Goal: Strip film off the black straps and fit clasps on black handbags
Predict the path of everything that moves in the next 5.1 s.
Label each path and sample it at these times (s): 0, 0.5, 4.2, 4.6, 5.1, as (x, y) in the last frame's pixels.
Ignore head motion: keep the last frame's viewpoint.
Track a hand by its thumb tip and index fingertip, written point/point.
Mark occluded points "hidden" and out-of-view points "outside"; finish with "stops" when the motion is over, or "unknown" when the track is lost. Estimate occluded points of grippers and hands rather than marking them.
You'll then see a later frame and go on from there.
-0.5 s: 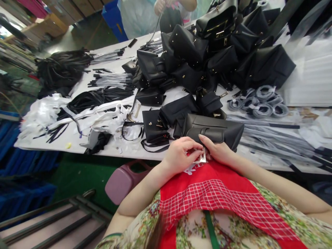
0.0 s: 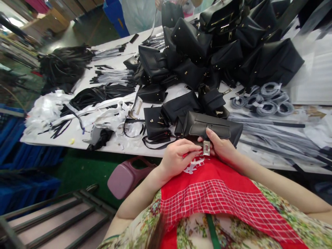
left hand: (200, 153)/(202, 149) (202, 161)/(206, 151) (204, 147)/(202, 149) (203, 146)/(201, 146) (208, 146)/(206, 148)
right hand: (207, 129)/(200, 141) (207, 128)/(200, 140) (206, 129)/(208, 150) (206, 128)/(209, 150) (203, 131)/(206, 150)

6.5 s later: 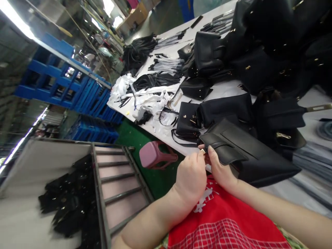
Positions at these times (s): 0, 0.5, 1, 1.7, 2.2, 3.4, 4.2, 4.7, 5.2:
black leather handbag with metal clasp: (244, 152) (231, 147) (228, 145) (226, 145) (225, 143) (221, 147) stops
left hand: (200, 159)/(202, 156) (195, 154)/(195, 150) (194, 155)/(194, 147) (194, 154)/(195, 154) (197, 150)/(196, 152) (189, 165)/(188, 168) (193, 166)/(194, 165) (192, 166)/(193, 164) (191, 160)/(191, 163)
right hand: (210, 147)/(199, 147) (197, 151)/(191, 146) (196, 149)/(189, 144) (197, 148)/(191, 145) (203, 145)/(196, 157) (200, 151)/(199, 169) (201, 152)/(198, 163) (201, 149)/(197, 160) (203, 150)/(198, 158)

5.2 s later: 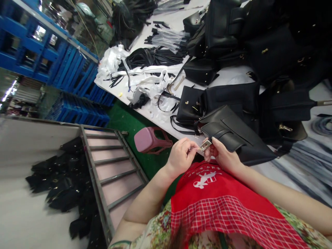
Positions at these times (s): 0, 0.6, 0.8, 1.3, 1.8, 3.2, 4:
black leather handbag with metal clasp: (233, 135) (233, 132) (231, 132) (228, 133) (256, 39) hidden hidden
black leather handbag with metal clasp: hidden hidden hidden hidden (208, 132) hidden (201, 146)
left hand: (198, 148)/(197, 151) (195, 159)/(194, 164) (192, 154)/(189, 153) (176, 144)/(175, 148) (174, 143)/(175, 138) (187, 142)/(189, 142) (186, 144)/(189, 143)
right hand: (213, 138)/(205, 146) (207, 135)/(208, 155) (206, 136)/(207, 155) (231, 132)/(222, 145) outside unknown

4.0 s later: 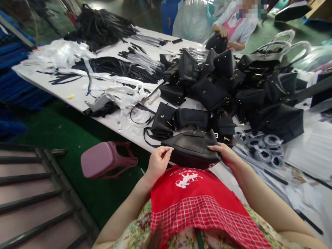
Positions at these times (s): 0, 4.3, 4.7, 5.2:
black leather handbag with metal clasp: (192, 148) hidden (215, 144) (206, 147)
left hand: (172, 151)/(174, 151) (169, 146)/(166, 143) (162, 142)/(159, 146) (175, 126)/(177, 129)

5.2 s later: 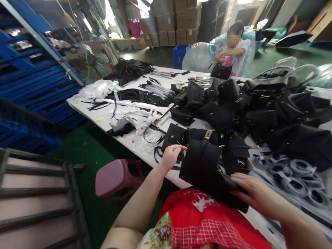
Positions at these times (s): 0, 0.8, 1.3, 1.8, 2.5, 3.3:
black leather handbag with metal clasp: (209, 169) (209, 178) (217, 188) (216, 190) (215, 187) (214, 191)
left hand: (183, 147)/(186, 150) (212, 165)/(211, 172) (220, 174)/(218, 176) (221, 181)/(218, 181) (218, 185)/(213, 187) (218, 180)/(216, 183)
right hand: (231, 191)/(227, 191) (220, 178)/(227, 192) (224, 193)/(238, 204) (222, 196)/(235, 206) (222, 191)/(229, 204) (218, 194)/(230, 206)

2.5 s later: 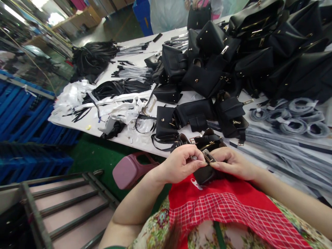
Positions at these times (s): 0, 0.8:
left hand: (205, 162)/(202, 165) (208, 155)/(207, 158)

